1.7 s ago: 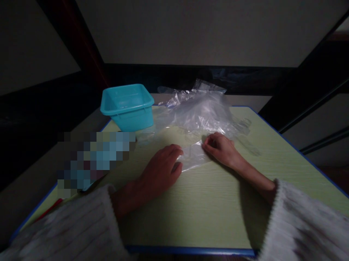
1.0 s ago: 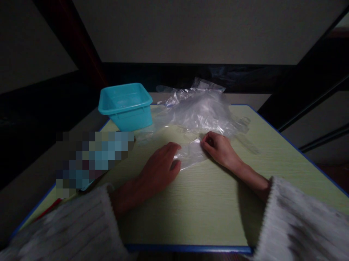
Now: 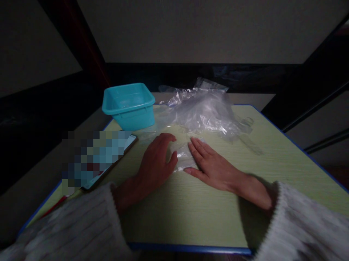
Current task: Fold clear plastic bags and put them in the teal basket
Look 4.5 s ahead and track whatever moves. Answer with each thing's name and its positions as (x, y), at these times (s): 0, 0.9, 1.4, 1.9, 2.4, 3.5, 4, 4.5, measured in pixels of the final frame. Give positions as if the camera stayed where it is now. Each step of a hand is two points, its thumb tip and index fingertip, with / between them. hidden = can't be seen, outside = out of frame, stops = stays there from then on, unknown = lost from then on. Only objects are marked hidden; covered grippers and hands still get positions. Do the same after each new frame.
folded clear plastic bag: (187, 157) (196, 152) (196, 154) (198, 155) (196, 154) (193, 155) (194, 153) (192, 155)
left hand: (172, 151)/(177, 142) (185, 168)/(194, 163) (182, 159)/(186, 153) (197, 167)/(198, 150) (202, 176)/(196, 152) (192, 172)/(185, 147) (222, 196)/(200, 155) (200, 179)/(185, 151)
right hand: (183, 173)/(188, 145) (215, 144)/(206, 141) (216, 149)/(209, 151) (210, 161)/(199, 158) (201, 190)/(195, 153) (203, 194)/(197, 153) (204, 189)/(200, 153) (199, 193)/(197, 154)

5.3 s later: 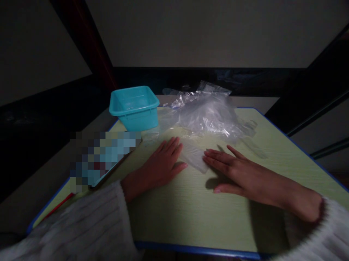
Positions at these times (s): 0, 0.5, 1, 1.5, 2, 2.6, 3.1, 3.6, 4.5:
folded clear plastic bag: (194, 155) (199, 160) (202, 165) (197, 160) (196, 160) (194, 160) (195, 159) (197, 162) (198, 161)
left hand: (185, 164)/(183, 146) (198, 171)/(199, 153) (199, 186)/(205, 164) (203, 204)/(211, 181) (203, 210)/(213, 187) (205, 216)/(211, 180) (209, 214)/(212, 179) (202, 194)/(199, 184) (195, 177)/(197, 179)
right hand: (211, 191)/(201, 159) (213, 170)/(205, 165) (218, 169)/(210, 170) (216, 181)/(216, 186) (217, 178)/(217, 181) (213, 181)/(218, 186) (210, 179)/(214, 184) (212, 177)/(220, 186) (209, 182)/(213, 180)

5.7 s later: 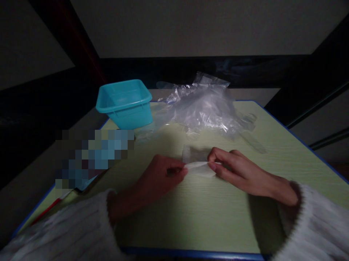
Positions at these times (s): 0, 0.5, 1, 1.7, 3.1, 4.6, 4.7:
folded clear plastic bag: (198, 164) (198, 161) (197, 161) (189, 160) (193, 162) (189, 161) (187, 161)
left hand: (185, 170)/(186, 182) (182, 162)/(185, 160) (181, 160)/(181, 145) (180, 161)/(180, 143) (191, 179)/(186, 154) (191, 171)/(183, 148) (192, 172)/(183, 148)
right hand: (210, 164)/(214, 172) (202, 151)/(206, 155) (201, 151)/(203, 153) (186, 206)/(184, 159) (195, 188)/(195, 150) (190, 199)/(188, 154) (189, 201)/(187, 155)

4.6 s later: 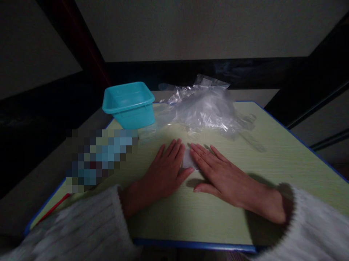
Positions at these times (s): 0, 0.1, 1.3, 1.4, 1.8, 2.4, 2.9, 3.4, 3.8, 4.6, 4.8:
right hand: (191, 194)/(189, 153) (191, 196)/(188, 154) (190, 197)/(188, 154) (192, 198)/(189, 155) (201, 199)/(197, 157) (194, 206)/(188, 158) (205, 215)/(198, 166) (198, 196)/(191, 156) (201, 189)/(199, 156) (202, 170)/(199, 171) (203, 164)/(200, 167)

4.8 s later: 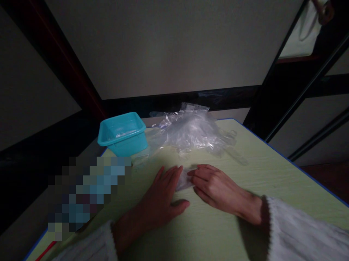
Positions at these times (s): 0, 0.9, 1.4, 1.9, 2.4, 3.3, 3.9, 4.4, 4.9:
folded clear plastic bag: (185, 179) (191, 175) (191, 175) (190, 175) (188, 173) (178, 159) (158, 144) stops
left hand: (184, 201)/(184, 170) (182, 178)/(176, 179) (181, 181)/(182, 172) (180, 182)/(183, 168) (179, 181)/(180, 165) (165, 168)/(167, 153) (146, 157)/(146, 140) (144, 156)/(145, 140) (142, 161)/(134, 139)
right hand: (194, 186)/(192, 189) (193, 169)/(196, 158) (192, 170)/(197, 158) (190, 176)/(195, 157) (190, 176)/(197, 157) (194, 156)/(197, 152) (145, 135)/(144, 133) unknown

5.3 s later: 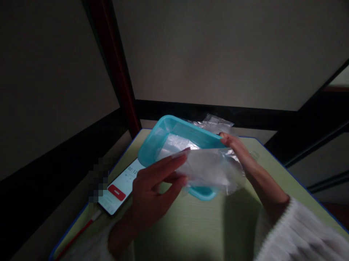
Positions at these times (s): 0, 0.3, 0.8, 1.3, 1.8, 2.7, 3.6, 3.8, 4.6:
folded clear plastic bag: (209, 169) (186, 149) (190, 161) (190, 158) (190, 163) (195, 162) (187, 157) stops
left hand: (182, 177)/(185, 155) (172, 160)/(172, 137) (177, 165)/(182, 140) (177, 158)/(179, 149) (175, 159)/(184, 160) (188, 163)/(198, 166) (178, 169)/(187, 170) (181, 173)/(186, 172) (185, 171)/(187, 166)

